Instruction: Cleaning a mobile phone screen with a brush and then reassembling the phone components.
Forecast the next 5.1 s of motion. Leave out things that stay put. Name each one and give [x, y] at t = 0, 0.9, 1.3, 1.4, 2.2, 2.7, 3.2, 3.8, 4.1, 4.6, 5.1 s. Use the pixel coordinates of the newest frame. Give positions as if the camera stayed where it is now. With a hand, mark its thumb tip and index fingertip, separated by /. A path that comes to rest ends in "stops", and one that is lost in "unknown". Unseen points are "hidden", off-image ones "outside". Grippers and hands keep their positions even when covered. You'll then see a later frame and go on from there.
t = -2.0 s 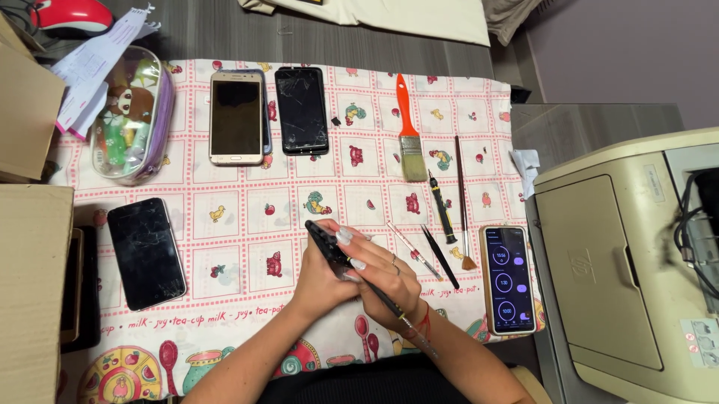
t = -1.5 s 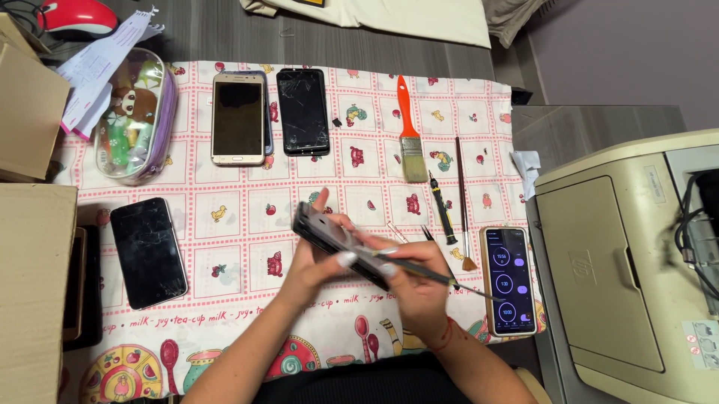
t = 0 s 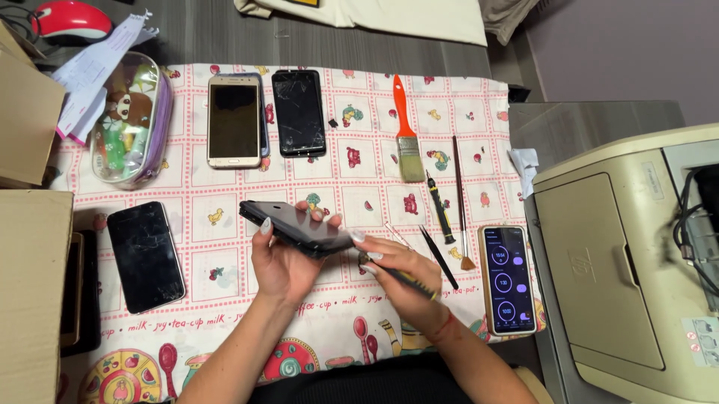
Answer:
black smartphone body: [294, 238] [291, 245] [293, 257] [294, 265] [306, 257] [311, 244] [306, 244] [303, 245] [304, 245] [310, 245] [313, 247]
dark gray phone back cover: [299, 224] [296, 228] [294, 230] [298, 232] [302, 244] [377, 212] [369, 173] [367, 119] [362, 109] [363, 116] [363, 116]
yellow and black metal pry tool: [410, 282] [393, 315] [400, 318] [407, 303] [409, 338] [450, 296] [430, 208] [357, 204] [355, 184] [447, 158] [442, 167]
left hand: [270, 227]/[304, 207] [265, 235]/[302, 213] [261, 237]/[302, 212] [265, 235]/[305, 213] [255, 218]/[328, 194] [260, 213]/[339, 205] [250, 208]/[339, 199] [246, 209]/[336, 199] [249, 208]/[338, 200] [263, 206]/[341, 202] [270, 208]/[346, 205]
right hand: [366, 266]/[373, 262] [359, 276]/[365, 276] [358, 276]/[365, 274] [361, 275]/[370, 273] [369, 309]/[365, 305] [429, 260]/[435, 259] [398, 184]/[405, 188] [351, 179]/[342, 177] [345, 164]/[349, 163] [444, 178]/[451, 156] [475, 229]/[479, 231]

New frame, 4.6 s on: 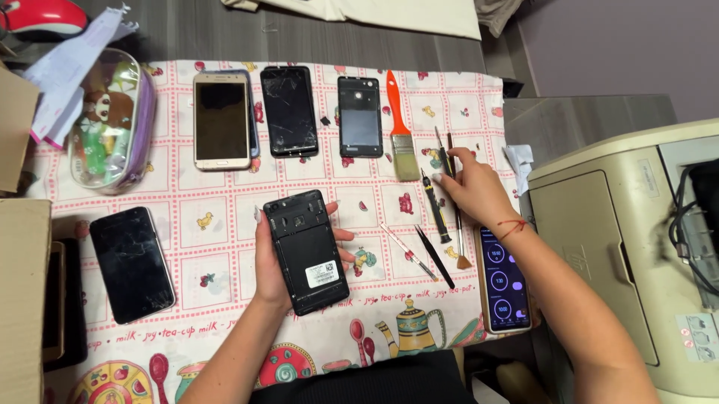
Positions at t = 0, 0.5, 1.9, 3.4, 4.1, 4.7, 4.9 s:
black smartphone body: [307, 251] [310, 254] [323, 260] [333, 268] stops
black and yellow screwdriver: [435, 206] [435, 206] [407, 237] [386, 251] [379, 254] [373, 255] [365, 252]
left hand: [258, 213]/[338, 206] [264, 215]/[343, 209] [289, 223]/[347, 208] [316, 241]/[358, 213] [316, 241]/[361, 220] [316, 238]/[361, 219] [312, 235]/[359, 217]
right hand: [441, 178]/[448, 156] [473, 229]/[478, 231] [416, 239]/[416, 230] [397, 261]/[409, 256] [391, 271]/[407, 245] [365, 263]/[405, 250] [397, 255]/[403, 259]

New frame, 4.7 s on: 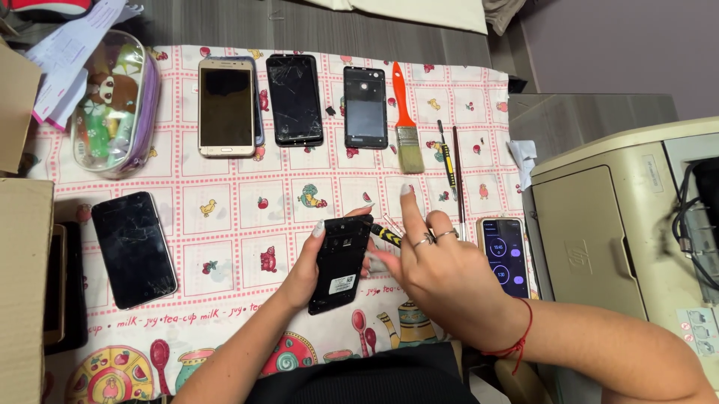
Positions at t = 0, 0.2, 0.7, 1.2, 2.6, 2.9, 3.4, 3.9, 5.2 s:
left hand: [323, 228]/[367, 212] [319, 225]/[366, 209] [316, 227]/[364, 210] [314, 227]/[364, 209] [324, 237]/[366, 212] [318, 232]/[361, 207] [320, 235]/[362, 210] [318, 233]/[361, 207] [309, 228]/[358, 205]
right hand: [373, 253]/[414, 241] [405, 246]/[411, 250] [424, 240]/[411, 240] [390, 244]/[412, 230] [419, 251]/[418, 257] [388, 251]/[408, 237] [379, 247]/[417, 240] [404, 237]/[409, 237] [373, 244]/[412, 229]

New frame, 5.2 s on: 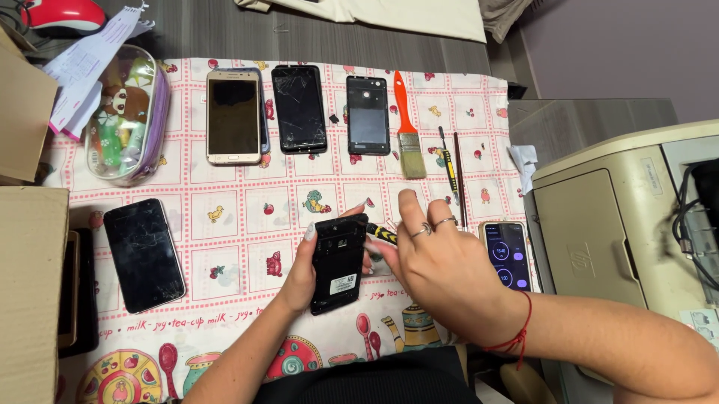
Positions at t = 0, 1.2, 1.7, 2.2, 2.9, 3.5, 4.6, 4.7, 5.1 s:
right hand: [376, 247]/[413, 232] [405, 239]/[407, 238] [388, 244]/[404, 223] [372, 241]/[413, 228] [373, 241]/[409, 229] [388, 240]/[405, 228] [406, 238]/[408, 239] [387, 240]/[405, 228] [374, 240]/[405, 228]

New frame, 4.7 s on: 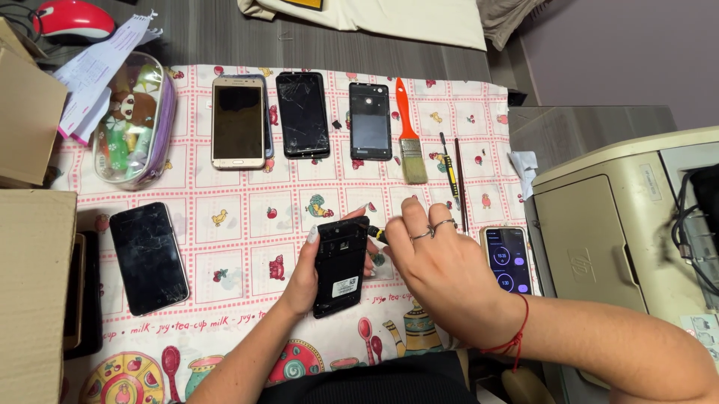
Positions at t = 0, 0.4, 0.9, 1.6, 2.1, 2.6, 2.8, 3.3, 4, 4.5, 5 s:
black and yellow screwdriver: [380, 235] [381, 238] [382, 238] [383, 237] [381, 228] [369, 225] [381, 224] [391, 224] [410, 207] [411, 213] [410, 230]
left hand: [316, 233]/[362, 213] [317, 235]/[361, 214] [315, 233]/[360, 212] [315, 232]/[361, 211] [312, 230]/[357, 209] [310, 227]/[359, 210] [309, 228]/[357, 219] [329, 227]/[360, 231] [350, 236]/[365, 243] [353, 235]/[367, 245] [359, 236]/[368, 248]
right hand: [388, 244]/[406, 233] [375, 245]/[406, 233] [375, 247]/[407, 241] [408, 251]/[413, 252] [406, 231]/[410, 225] [407, 226]/[390, 220] [403, 234]/[406, 218] [415, 228]/[407, 220] [416, 203]/[402, 199] [393, 215]/[400, 208] [388, 232]/[395, 225]

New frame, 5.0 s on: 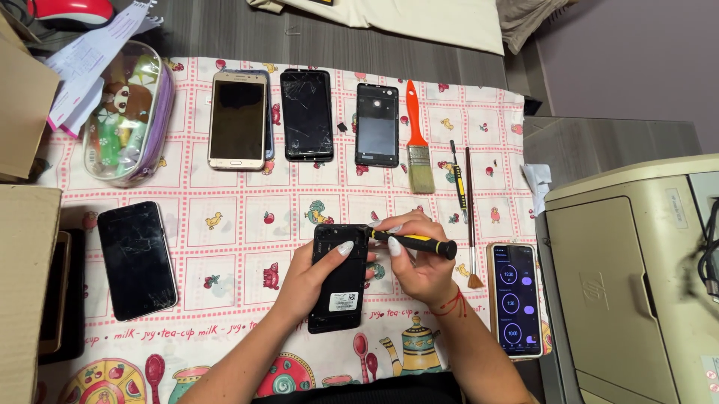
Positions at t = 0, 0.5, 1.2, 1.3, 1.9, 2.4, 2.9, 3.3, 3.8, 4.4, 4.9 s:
black smartphone body: [338, 277] [336, 275] [339, 258] stops
black and yellow screwdriver: [416, 241] [401, 237] [408, 267] [402, 270] [404, 285] [407, 284] stops
left hand: [361, 244]/[370, 257] [360, 245]/[367, 257] [347, 263]/[353, 232] [347, 265]/[351, 234] stops
right hand: [393, 241]/[400, 234] [395, 247]/[410, 240] [430, 287]/[417, 270] [433, 294]/[420, 282] [435, 305]/[428, 287] [427, 307]/[429, 288] [433, 304]/[432, 289] [438, 301]/[432, 284] [433, 297]/[422, 280] [419, 302]/[423, 283] [419, 302]/[421, 279]

